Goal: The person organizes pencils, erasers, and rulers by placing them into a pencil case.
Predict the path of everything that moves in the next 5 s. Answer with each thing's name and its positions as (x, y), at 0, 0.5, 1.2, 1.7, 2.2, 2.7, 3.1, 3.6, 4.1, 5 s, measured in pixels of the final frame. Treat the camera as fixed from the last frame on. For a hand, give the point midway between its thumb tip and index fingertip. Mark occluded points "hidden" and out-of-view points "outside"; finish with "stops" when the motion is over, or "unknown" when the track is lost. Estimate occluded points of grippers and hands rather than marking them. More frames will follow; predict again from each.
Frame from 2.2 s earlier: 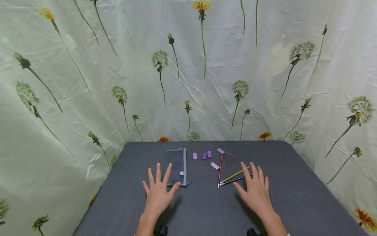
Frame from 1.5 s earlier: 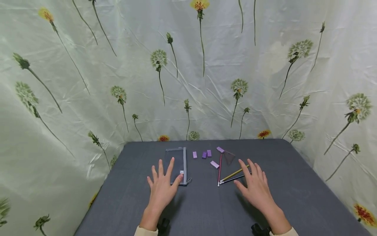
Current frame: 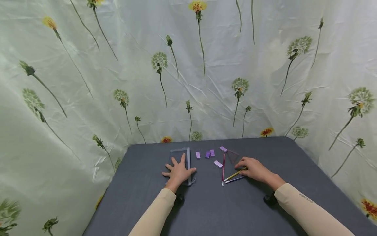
gray mesh pencil case: (181, 165) (181, 165) (186, 166) (192, 166) (196, 166) (198, 167) (198, 167) (198, 168) stops
yellow pencil: (236, 174) (236, 172) (235, 171) (231, 165) (227, 161) (222, 164) (214, 164) (205, 162) (203, 162) (195, 160)
right hand: (236, 172) (237, 174) (237, 172) (235, 168) (228, 165) (218, 161) (209, 158) (201, 157) (198, 157) (195, 163)

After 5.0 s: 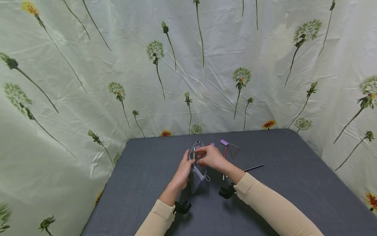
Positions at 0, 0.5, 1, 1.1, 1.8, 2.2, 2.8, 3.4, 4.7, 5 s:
red pencil: (224, 157) (224, 157) (224, 157) (224, 157) (224, 157) (221, 163) (225, 163) (220, 169) (222, 162) (216, 160)
right hand: (194, 159) (197, 156) (207, 152) (209, 152) (223, 162) (224, 165) (225, 168) (224, 171) (218, 159) (215, 156)

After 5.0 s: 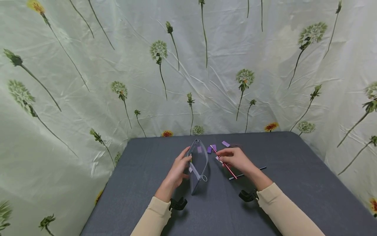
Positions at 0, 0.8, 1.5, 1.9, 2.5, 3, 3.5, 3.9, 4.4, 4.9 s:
red pencil: (224, 163) (208, 159) (203, 159) (201, 159) (199, 161) (197, 162) (198, 165) (192, 161) stops
right hand: (217, 158) (203, 153) (198, 154) (196, 155) (194, 155) (192, 156) (193, 158) (194, 158) (204, 156) (224, 161)

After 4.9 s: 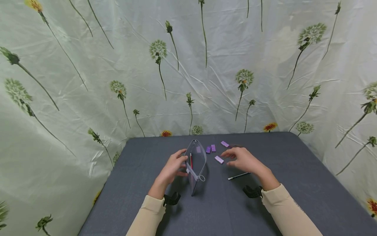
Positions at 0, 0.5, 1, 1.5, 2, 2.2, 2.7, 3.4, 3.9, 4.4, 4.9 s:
dark blue pencil: (244, 174) (244, 174) (243, 173) (243, 174) (242, 173) (240, 171) (240, 171) (234, 166) (224, 160) (208, 158) (201, 157)
right hand: (223, 162) (240, 172) (246, 177) (245, 177) (244, 175) (243, 174) (234, 170) (227, 161) (218, 156) (203, 153) (195, 153)

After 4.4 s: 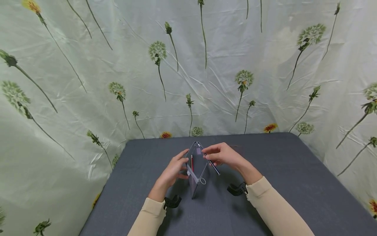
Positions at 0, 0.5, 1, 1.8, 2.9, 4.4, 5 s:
dark blue pencil: (209, 160) (203, 160) (197, 164) hidden (190, 166) stops
right hand: (203, 155) (195, 154) (191, 157) (189, 163) (204, 145) (216, 161) (216, 163)

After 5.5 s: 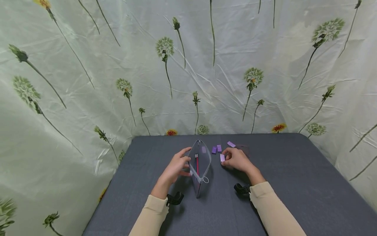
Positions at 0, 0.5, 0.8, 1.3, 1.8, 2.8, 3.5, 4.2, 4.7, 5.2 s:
light purple eraser: (223, 158) (218, 152) (212, 148) (203, 148) (198, 150) (196, 162) stops
right hand: (221, 160) (216, 153) (210, 150) (201, 150) (196, 151) (209, 141) (213, 149) (213, 151) (212, 148) (211, 145)

